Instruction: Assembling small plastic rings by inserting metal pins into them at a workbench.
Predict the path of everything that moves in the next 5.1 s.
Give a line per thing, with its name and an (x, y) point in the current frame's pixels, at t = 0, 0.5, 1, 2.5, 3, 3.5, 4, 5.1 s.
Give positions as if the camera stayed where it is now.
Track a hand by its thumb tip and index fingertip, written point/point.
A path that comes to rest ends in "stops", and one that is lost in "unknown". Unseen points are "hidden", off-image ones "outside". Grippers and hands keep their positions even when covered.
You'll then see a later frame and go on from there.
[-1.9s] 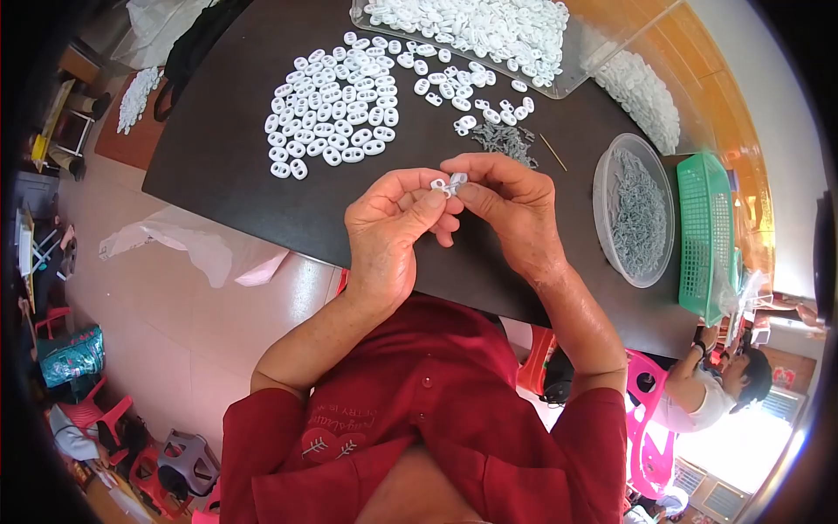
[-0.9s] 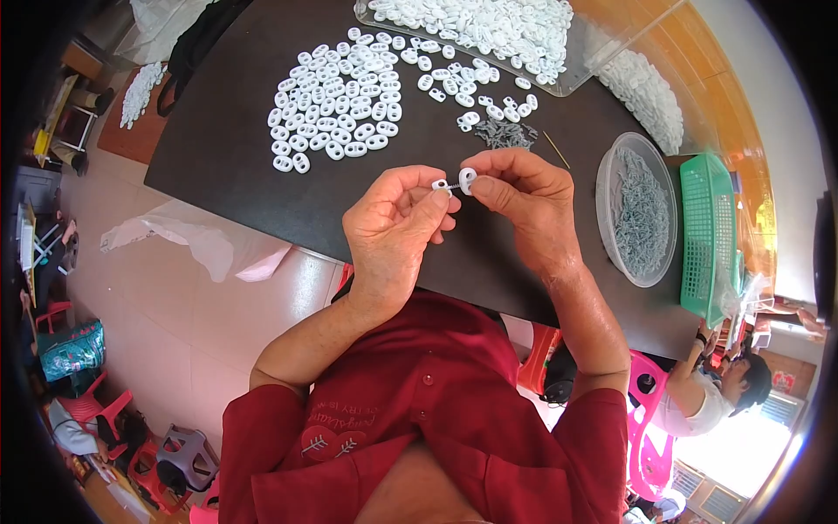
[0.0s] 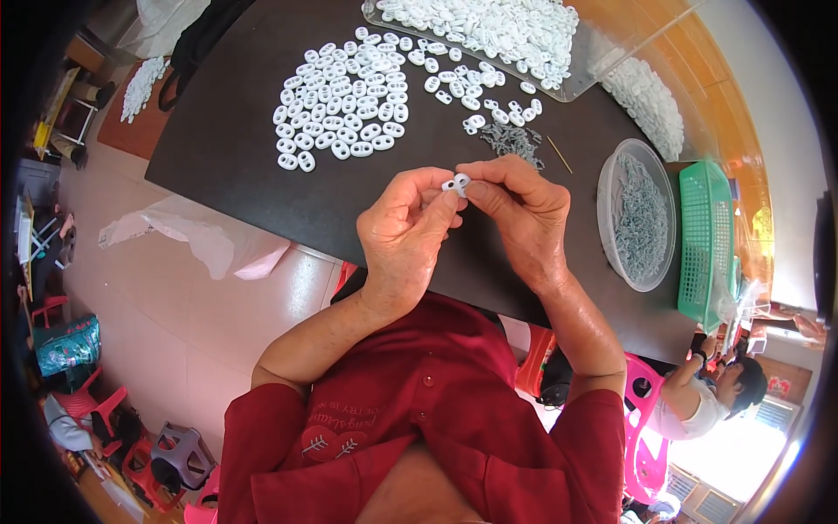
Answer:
small white plastic insert: (449, 186) (452, 191) (457, 196) (467, 204) (465, 201) (468, 201) (473, 198) (490, 220)
white oval two-hole plastic ring: (462, 182) (461, 184) (464, 188) (475, 196) (470, 191) (470, 190) (475, 191) (493, 215)
left hand: (452, 196)/(452, 176) (454, 198)/(457, 171) (452, 199)/(457, 171) (462, 211)/(472, 175) (457, 202)/(463, 174) (458, 200)/(466, 174) (463, 201)/(471, 173) (473, 228)/(483, 200)
right hand: (473, 189)/(465, 171) (478, 192)/(470, 177) (482, 193)/(474, 178) (472, 213)/(481, 186) (469, 209)/(479, 182) (469, 207)/(476, 184) (472, 204)/(481, 185) (499, 221)/(504, 208)

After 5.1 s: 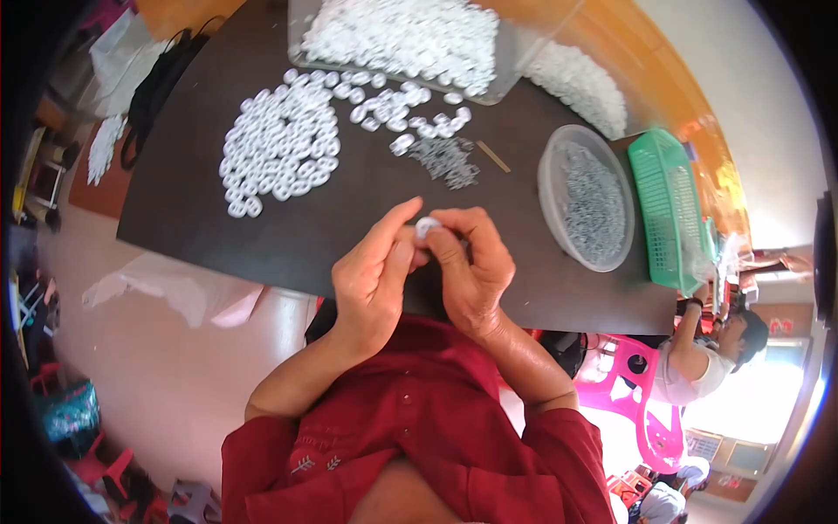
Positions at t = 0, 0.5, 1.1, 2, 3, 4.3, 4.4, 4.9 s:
small white plastic insert: (426, 232) (624, 61) hidden hidden hidden hidden hidden hidden
white oval two-hole plastic ring: (428, 227) (625, 59) hidden hidden hidden hidden hidden hidden
small white plastic insert: (398, 148) (398, 148) (398, 148) (398, 148) (398, 148) hidden hidden (382, 157)
left hand: (409, 242)/(415, 214) (435, 269)/(444, 245) (565, 313)/(595, 275) (558, 373)/(591, 335) (473, 418)/(499, 376) (396, 147)/(390, 141) (398, 149)/(390, 137) (384, 167)/(380, 154)
right hand: (436, 231)/(439, 218) (630, 62)/(633, 56) (573, 99)/(568, 92) (523, 155)/(516, 147) (513, 171)/(505, 164) (490, 159)/(482, 151) (489, 160)/(481, 152) (475, 172)/(468, 162)

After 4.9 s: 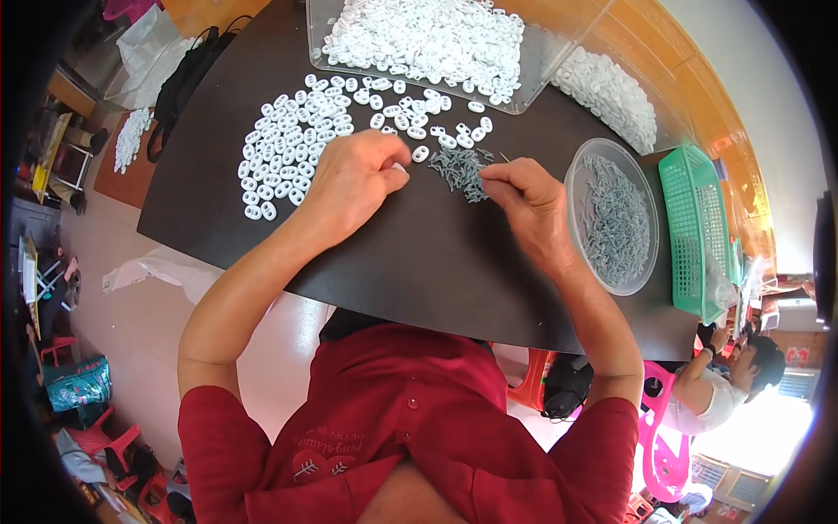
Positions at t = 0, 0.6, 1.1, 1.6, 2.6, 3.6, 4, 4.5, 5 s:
small white plastic insert: (398, 168) (394, 210) (389, 204) (387, 205) (390, 203) (396, 210) (394, 210) (396, 215) (389, 209)
left hand: (401, 178)/(397, 164) (391, 206)/(394, 206) (385, 200)/(390, 198) (385, 201)/(389, 199) (387, 203)/(397, 196) (395, 210)/(402, 209) (395, 213)/(402, 200) (400, 221)/(406, 210) (389, 214)/(394, 200)
right hand: (494, 186)/(487, 176) (472, 192)/(466, 183) (459, 188)/(447, 179) (445, 195)/(439, 186) (425, 212)/(426, 196) (416, 218)/(417, 202) (420, 216)/(416, 204) (416, 215)/(413, 215) (452, 162)/(448, 152)

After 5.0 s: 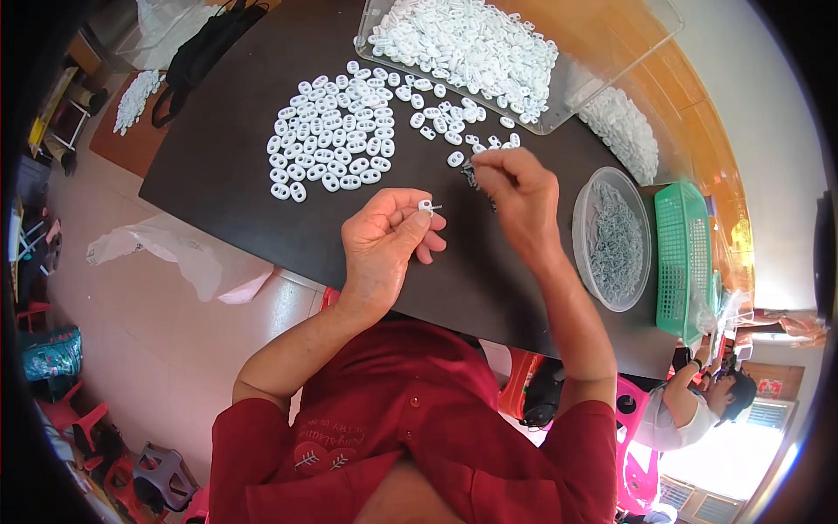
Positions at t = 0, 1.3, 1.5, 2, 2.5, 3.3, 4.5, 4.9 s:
small white plastic insert: (426, 207) (430, 214) (434, 220) stops
white oval two-hole plastic ring: (456, 159) (452, 202) (451, 205) (445, 206) (443, 209) stops
right hand: (484, 171)/(482, 161) (460, 202)/(451, 194) (460, 201)/(451, 195) (455, 207)/(449, 198) (453, 212)/(449, 198) (442, 234)/(439, 203) (445, 225)/(451, 196) (443, 225)/(451, 200)

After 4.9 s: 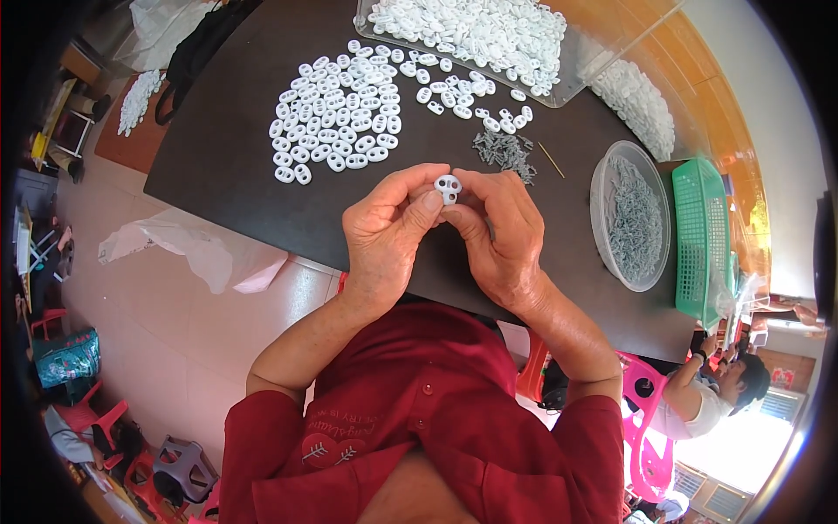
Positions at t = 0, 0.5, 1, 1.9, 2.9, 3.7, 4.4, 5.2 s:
small white plastic insert: (448, 196) (450, 203) (449, 202) (451, 220) (666, 96) hidden hidden hidden
white oval two-hole plastic ring: (448, 185) (454, 193) (451, 193) (451, 212) (667, 93) hidden hidden hidden
small white plastic insert: (435, 107) (435, 107) (435, 107) (435, 107) hidden hidden hidden (392, 177)
left hand: (437, 195)/(443, 170) (439, 202)/(448, 178) (438, 198)/(446, 175) (433, 222)/(442, 200) (413, 116)/(430, 110) (428, 132)/(437, 129) (436, 167)/(440, 161) (394, 179)/(395, 171)
right hand: (455, 201)/(462, 174) (452, 207)/(463, 187) (452, 207)/(462, 183) (458, 215)/(462, 201) (670, 98)/(673, 92) (628, 104)/(629, 94) (509, 166)/(500, 156) (431, 173)/(433, 166)

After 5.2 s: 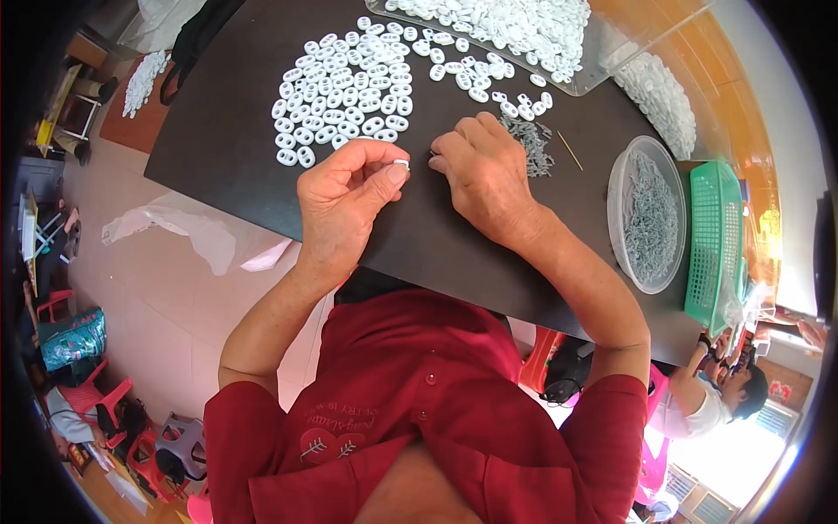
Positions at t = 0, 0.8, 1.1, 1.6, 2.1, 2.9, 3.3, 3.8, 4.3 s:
small white plastic insert: (401, 164) (429, 180) (440, 186) (442, 190) (455, 187) (479, 193) (478, 187) (474, 189) (486, 173)
small grey metal pin: hidden (450, 179) (456, 188) (456, 191) (470, 187) (478, 188) (481, 189) (476, 190) (486, 173)
white oval two-hole plastic ring: (546, 100) (546, 100) (546, 100) (546, 100) (546, 100) (546, 100) (546, 100) (551, 112) (503, 170)
left hand: (403, 165)/(404, 156) (437, 180)/(437, 163) (443, 183)/(446, 176) (447, 190)/(450, 188) (456, 188)/(462, 178) (473, 192)/(478, 185) (467, 191)/(474, 182) (462, 194)/(467, 183) (472, 177)/(478, 165)
right hand: (443, 158)/(445, 152) (464, 184)/(464, 168) (466, 197)/(467, 180) (464, 198)/(468, 181) (477, 196)/(478, 178) (491, 194)/(489, 186) (558, 97)/(564, 104) (559, 113)/(554, 105) (513, 171)/(503, 153)

